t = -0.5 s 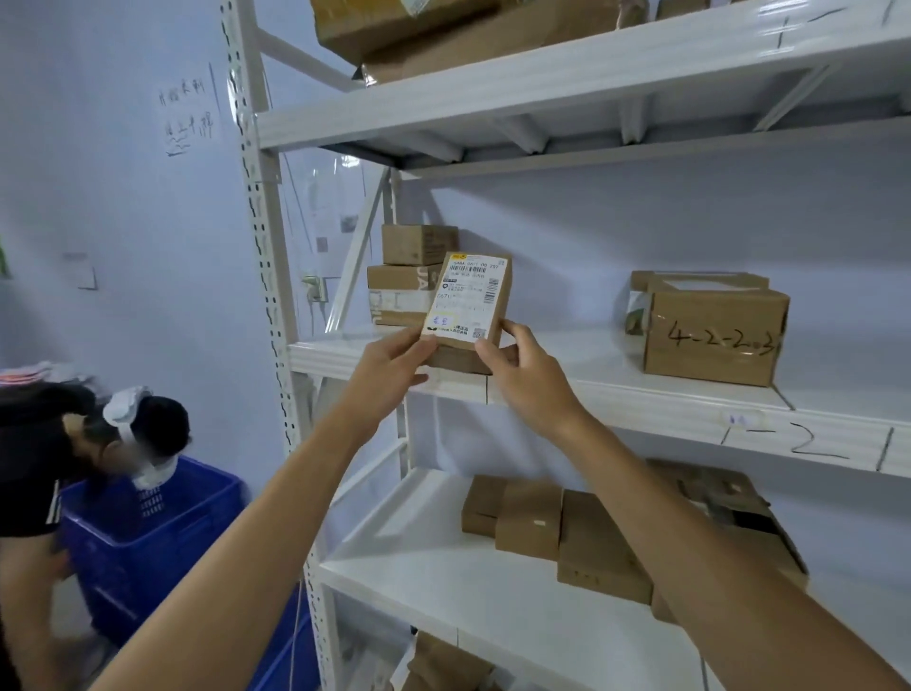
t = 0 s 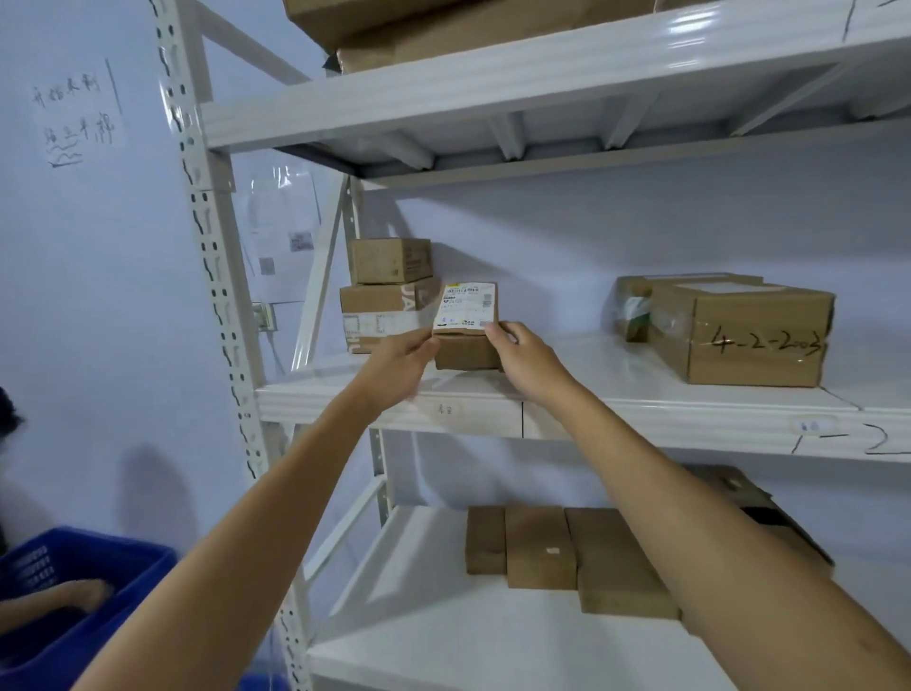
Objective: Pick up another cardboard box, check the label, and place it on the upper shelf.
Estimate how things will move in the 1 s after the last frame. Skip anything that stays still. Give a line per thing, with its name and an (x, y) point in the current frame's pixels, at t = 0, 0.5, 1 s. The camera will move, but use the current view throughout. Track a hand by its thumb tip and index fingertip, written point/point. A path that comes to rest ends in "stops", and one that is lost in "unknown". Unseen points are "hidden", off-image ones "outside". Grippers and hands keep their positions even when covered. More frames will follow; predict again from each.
small cardboard box with white shipping label: (467, 323) (471, 335) (472, 351)
left hand: (436, 337)/(450, 333) (441, 354)/(452, 341) (439, 361)/(443, 345)
right hand: (485, 317)/(489, 324) (482, 322)/(498, 349) (492, 328)/(505, 358)

